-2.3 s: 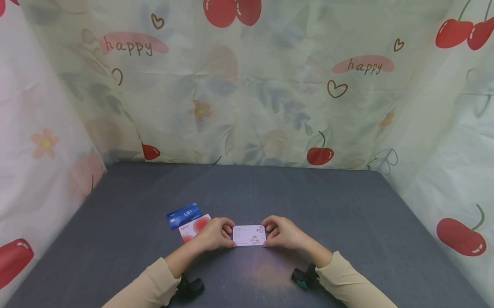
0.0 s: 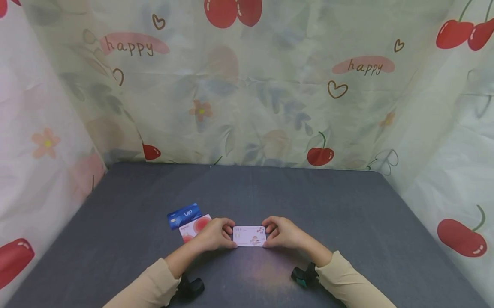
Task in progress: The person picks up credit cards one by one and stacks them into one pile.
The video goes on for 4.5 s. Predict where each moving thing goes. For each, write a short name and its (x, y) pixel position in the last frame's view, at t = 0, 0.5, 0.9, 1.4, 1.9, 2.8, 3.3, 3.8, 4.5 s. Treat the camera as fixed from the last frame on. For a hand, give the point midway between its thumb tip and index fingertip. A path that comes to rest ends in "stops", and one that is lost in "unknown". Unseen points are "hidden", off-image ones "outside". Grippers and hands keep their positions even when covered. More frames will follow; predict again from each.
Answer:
left hand: (237, 232) (233, 229) (227, 225) (215, 221) (200, 225) (187, 232) stops
right hand: (262, 232) (263, 228) (258, 222) (245, 220) (230, 220) (212, 220) stops

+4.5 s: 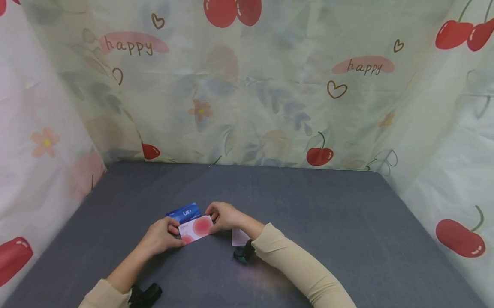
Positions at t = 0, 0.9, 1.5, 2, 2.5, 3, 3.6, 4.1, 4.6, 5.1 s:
white card with red circles: (196, 229) (201, 222) (206, 219) (209, 219) (214, 219) (220, 219) (228, 219) (233, 219) (237, 220) (241, 222)
left hand: (185, 232) (189, 224) (195, 221) (199, 219) (203, 218) (209, 217) (216, 216) (220, 216) (224, 217) (227, 219)
right hand: (210, 221) (215, 217) (221, 214) (225, 213) (230, 214) (236, 214) (242, 215) (247, 215) (250, 217) (253, 219)

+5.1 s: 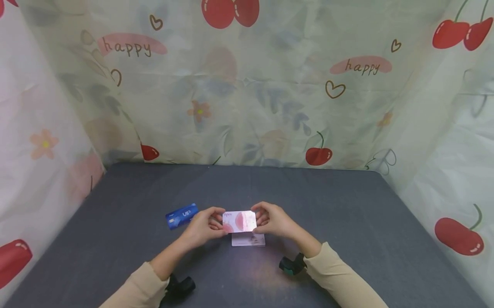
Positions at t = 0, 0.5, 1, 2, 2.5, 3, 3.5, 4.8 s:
white card with red circles: (239, 222) (242, 224) (243, 225) (247, 229) (247, 231) (248, 232) stops
left hand: (226, 220) (229, 222) (232, 223) (235, 227) (236, 229) (236, 230) stops
right hand: (253, 219) (255, 221) (257, 223) (260, 227) (260, 229) stops

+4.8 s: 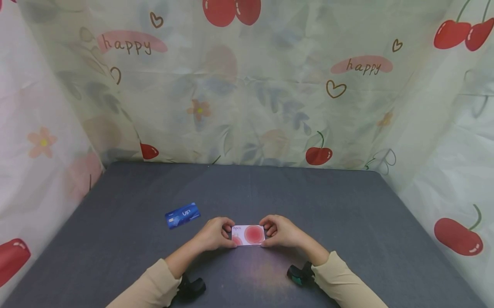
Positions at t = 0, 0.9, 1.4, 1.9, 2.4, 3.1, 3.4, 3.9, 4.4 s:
left hand: (236, 233) (236, 232) (236, 232) (235, 229) (227, 223) (204, 214) (193, 211) (176, 212) (173, 217)
right hand: (261, 232) (260, 232) (260, 232) (260, 226) (250, 219) (226, 211) (217, 209) (203, 209) (197, 208)

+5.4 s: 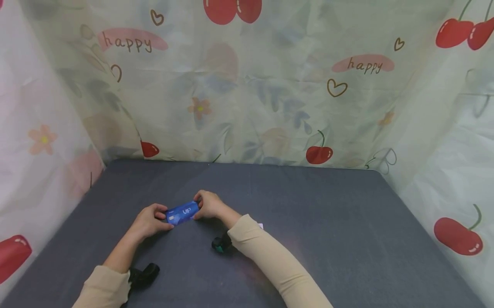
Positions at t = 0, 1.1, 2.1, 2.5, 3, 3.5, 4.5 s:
dark blue credit card: (182, 213) (187, 212) (196, 210) (201, 210) (206, 210) (212, 211) (220, 212)
left hand: (172, 216) (178, 211) (185, 210) (190, 209) (195, 208) (200, 210) (208, 210)
right hand: (196, 207) (202, 206) (211, 205) (215, 206) (220, 206) (225, 207) (234, 208)

